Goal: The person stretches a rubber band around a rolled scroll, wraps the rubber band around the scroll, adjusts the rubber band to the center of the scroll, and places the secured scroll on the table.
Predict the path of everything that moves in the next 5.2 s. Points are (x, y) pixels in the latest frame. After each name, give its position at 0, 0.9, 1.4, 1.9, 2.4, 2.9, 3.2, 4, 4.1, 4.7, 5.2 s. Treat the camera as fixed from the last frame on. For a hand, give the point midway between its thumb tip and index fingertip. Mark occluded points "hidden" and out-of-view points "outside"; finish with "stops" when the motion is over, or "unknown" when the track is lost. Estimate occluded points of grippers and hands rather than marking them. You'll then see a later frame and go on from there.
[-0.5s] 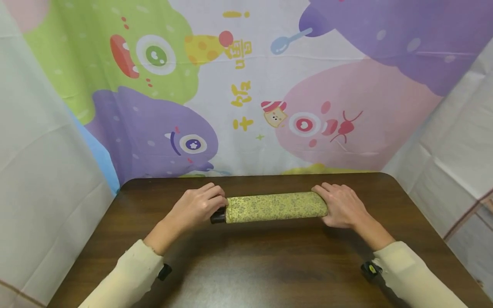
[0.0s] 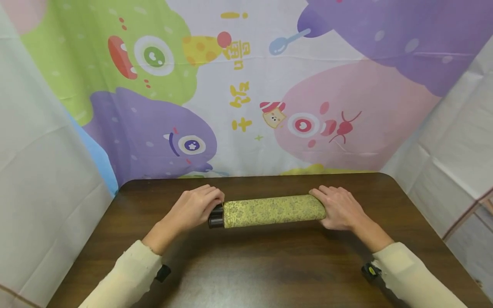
rolled yellow-green patterned scroll: (271, 210) (269, 219) (270, 220) (270, 220) (270, 211) (270, 203) (271, 201) (272, 198) (272, 198) (270, 198) (267, 197)
thin yellow rubber band: (223, 211) (224, 217) (229, 222) (226, 218) (225, 207) (226, 193) (226, 190) (229, 183) stops
left hand: (220, 199) (223, 199) (230, 205) (222, 195) (212, 193) (208, 195) (211, 195) (221, 189) (223, 189) stops
right hand: (310, 203) (306, 207) (307, 206) (307, 207) (308, 205) (305, 209) (303, 213) (302, 214) (302, 213) (302, 213) (297, 214)

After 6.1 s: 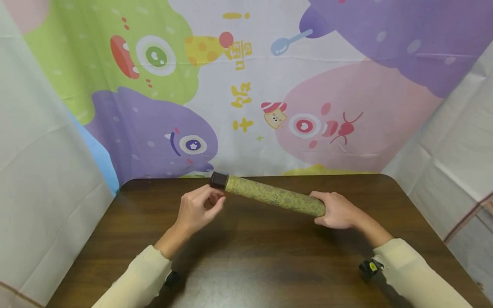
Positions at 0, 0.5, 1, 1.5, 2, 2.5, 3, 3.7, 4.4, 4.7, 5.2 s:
rolled yellow-green patterned scroll: (273, 196) (274, 195) (274, 198) (275, 202) (273, 208) (270, 210) (267, 213) (269, 211) (267, 211) (265, 212) (269, 209)
thin yellow rubber band: (230, 188) (231, 193) (232, 200) (232, 206) (230, 211) (227, 213) (227, 216) (229, 213) (226, 213) (228, 215) (231, 211)
left hand: (220, 194) (213, 202) (207, 205) (207, 207) (223, 208) (226, 210) (230, 213) (227, 210) (227, 210) (233, 212) (228, 208)
right hand: (304, 207) (308, 202) (311, 198) (314, 196) (312, 201) (310, 202) (307, 205) (309, 202) (306, 203) (305, 204) (309, 202)

